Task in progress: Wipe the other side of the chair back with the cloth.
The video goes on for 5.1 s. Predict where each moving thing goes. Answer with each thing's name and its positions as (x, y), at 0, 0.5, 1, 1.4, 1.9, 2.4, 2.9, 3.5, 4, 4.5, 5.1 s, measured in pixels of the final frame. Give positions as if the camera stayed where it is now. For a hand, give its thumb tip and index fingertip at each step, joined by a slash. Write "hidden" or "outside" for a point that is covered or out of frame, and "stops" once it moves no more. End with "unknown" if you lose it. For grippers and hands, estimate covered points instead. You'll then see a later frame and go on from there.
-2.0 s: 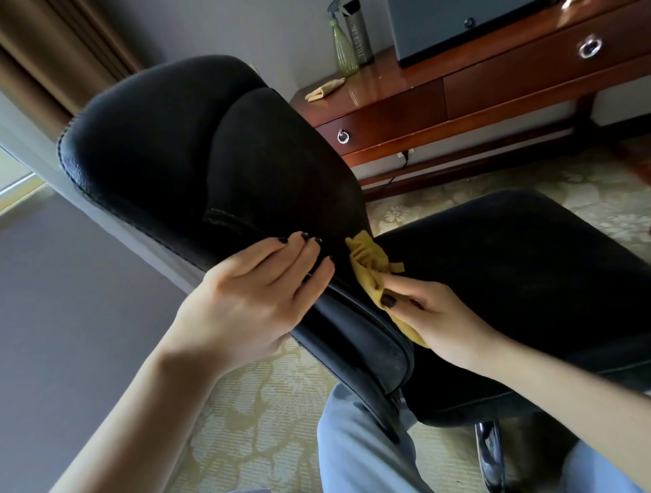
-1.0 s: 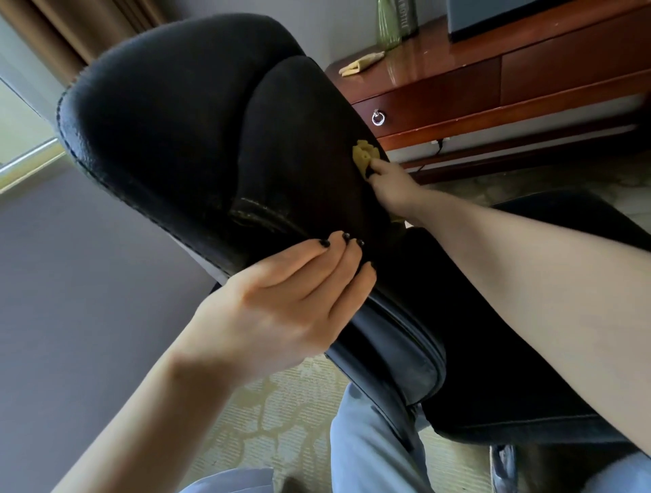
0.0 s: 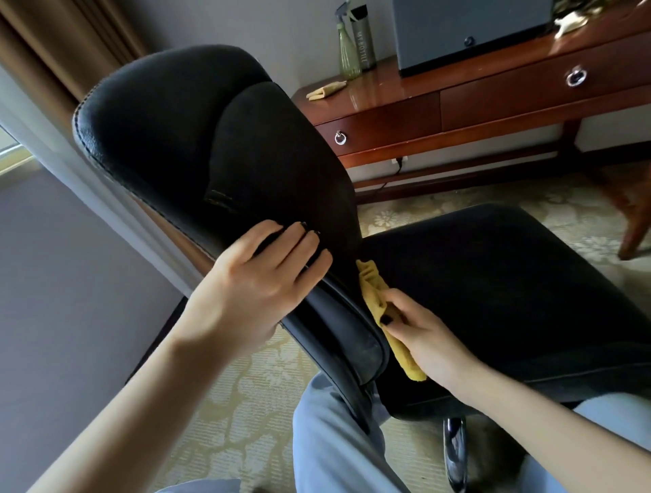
yellow cleaning cloth: (376, 300) (381, 292) (387, 313) (393, 332) (374, 291) (336, 209) (373, 271) (381, 307) (315, 192) (333, 180) (367, 258)
left hand: (280, 268)/(312, 243) (297, 256)/(322, 250) (296, 255)/(322, 251) (294, 260)/(319, 250) (294, 256)/(317, 250) (320, 250)/(328, 259) (295, 254)/(319, 248) (294, 259)/(318, 249) (299, 254)/(316, 253) (307, 259)/(322, 258) (299, 256)/(318, 251)
right hand: (382, 319)/(359, 300) (381, 302)/(365, 276) (381, 315)/(371, 291) (391, 342)/(371, 320) (372, 318)/(360, 288) (339, 233)/(324, 217) (375, 286)/(363, 265) (380, 326)/(363, 303) (318, 215)/(304, 187) (335, 198)/(327, 182) (364, 270)/(353, 250)

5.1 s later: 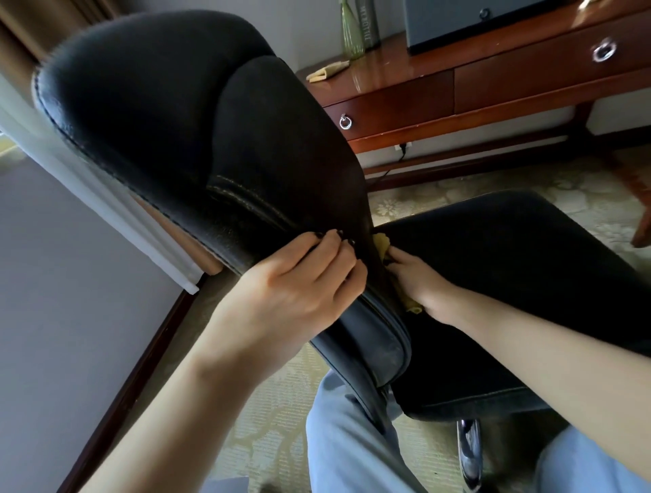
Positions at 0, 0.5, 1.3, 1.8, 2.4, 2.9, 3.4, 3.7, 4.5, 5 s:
yellow cleaning cloth: (384, 252) (350, 212) (352, 186) (399, 286) (407, 316) (396, 310) (419, 360) (410, 303) (399, 315) (413, 338)
left hand: (324, 256)/(342, 249) (320, 258)/(343, 250) (323, 257)/(343, 250) (315, 263)/(343, 248) (310, 270)/(339, 248) (311, 266)/(338, 246) (314, 269)/(339, 249) (310, 267)/(338, 247) (316, 264)/(336, 246) (316, 265)/(338, 246)
right hand: (382, 265)/(367, 243) (358, 240)/(332, 203) (356, 209)/(335, 198) (402, 302)/(379, 284) (404, 345)/(388, 321) (404, 341)/(387, 317) (446, 395)/(418, 364) (426, 334)/(410, 300) (388, 330)/(402, 330) (399, 352)/(415, 347)

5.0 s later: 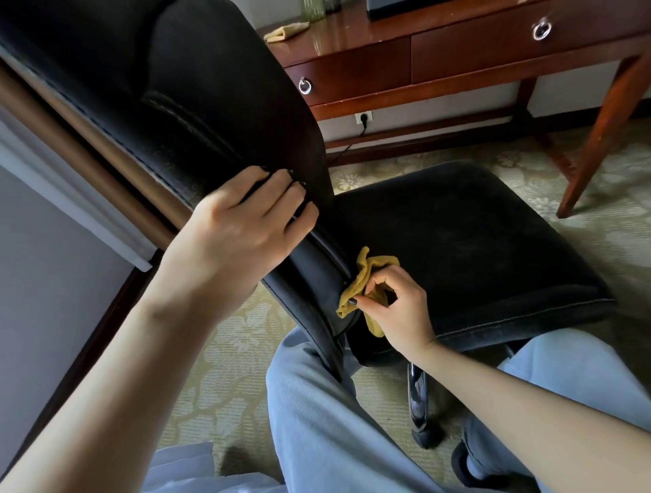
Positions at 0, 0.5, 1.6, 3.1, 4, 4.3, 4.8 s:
yellow cleaning cloth: (365, 285) (374, 282) (356, 298) (361, 303) (336, 280) (352, 303) (358, 319)
right hand: (352, 299)/(366, 292) (366, 296)/(379, 294) (349, 317)/(347, 324) (362, 321)/(360, 326) (325, 299)/(324, 305) (343, 317)/(341, 325) (351, 332)/(345, 343)

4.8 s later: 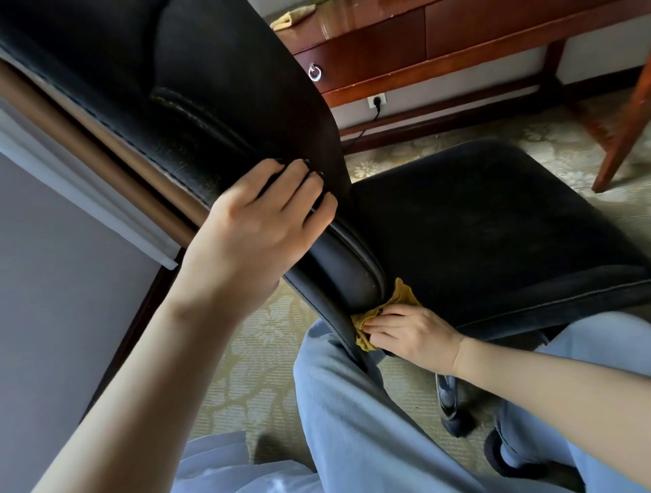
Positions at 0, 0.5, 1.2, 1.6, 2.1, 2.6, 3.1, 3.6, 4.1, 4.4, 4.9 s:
yellow cleaning cloth: (382, 310) (384, 347) (335, 318) (312, 284) (333, 319) (354, 344) (335, 293) (339, 316) (351, 334) (360, 351) (356, 352)
left hand: (284, 193)/(308, 177) (277, 238)/(331, 204) (304, 277)/(298, 234) (288, 270)/(290, 214) (300, 248)/(273, 226) (301, 256)/(272, 226) (296, 260)/(275, 219) (299, 248)/(280, 224) (298, 246)/(274, 223) (303, 253)/(277, 224) (298, 252)/(275, 226)
right hand: (376, 324)/(371, 335) (381, 340)/(383, 339) (329, 319)/(337, 316) (309, 308)/(309, 293) (343, 332)/(328, 323) (367, 356)/(353, 351) (343, 317)/(335, 298) (341, 336)/(340, 329) (347, 357)/(351, 346) (369, 358)/(363, 354) (362, 353)/(360, 354)

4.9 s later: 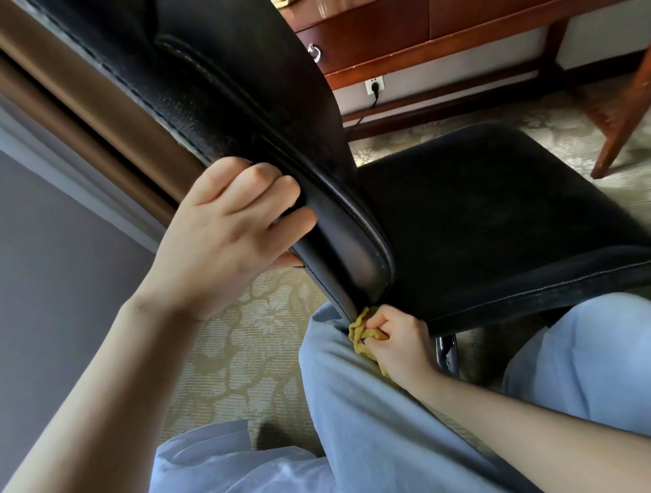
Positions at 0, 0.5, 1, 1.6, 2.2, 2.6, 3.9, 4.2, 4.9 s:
yellow cleaning cloth: (364, 334) (343, 304) (417, 262) (390, 295) (387, 284) (367, 238) (405, 240) (397, 234) (388, 305)
left hand: (310, 228)/(286, 200) (287, 233)/(290, 213) (337, 276)/(328, 255) (313, 266)/(315, 259) (320, 265)/(318, 259) (326, 265)/(318, 258) (357, 238)/(377, 228) (372, 242)/(380, 243) (363, 247)/(372, 247)
right hand: (370, 336)/(369, 336) (346, 308)/(352, 305) (413, 276)/(418, 262) (386, 310)/(382, 313) (389, 291)/(393, 298) (376, 248)/(376, 250) (409, 250)/(413, 240) (397, 243)/(390, 226) (384, 282)/(382, 274)

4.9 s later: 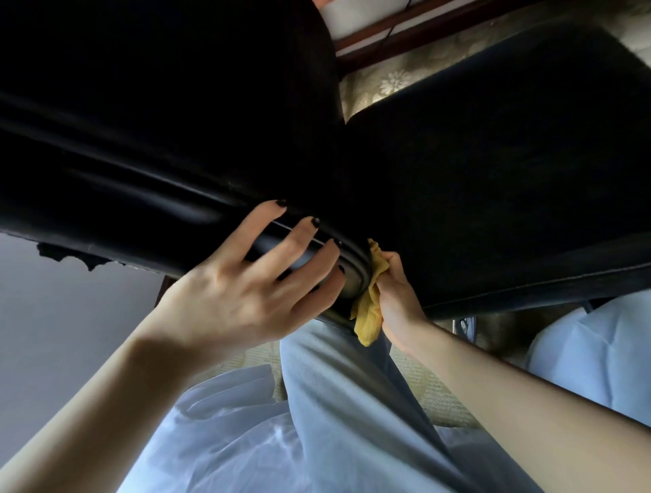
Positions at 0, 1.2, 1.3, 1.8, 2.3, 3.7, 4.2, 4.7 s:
yellow cleaning cloth: (370, 298) (367, 333) (365, 334) (345, 331) (386, 344) (365, 315) stops
left hand: (306, 258)/(321, 254) (336, 272)/(357, 263) (340, 273)/(357, 263) (353, 276)/(356, 261) (338, 276)/(357, 256) unknown
right hand: (369, 269)/(364, 262) (375, 328)/(374, 322) (375, 328)/(372, 325) (347, 323)/(348, 318) (390, 342)/(387, 335) (359, 301)/(359, 294) (361, 302)/(364, 290) (367, 289)/(363, 281)

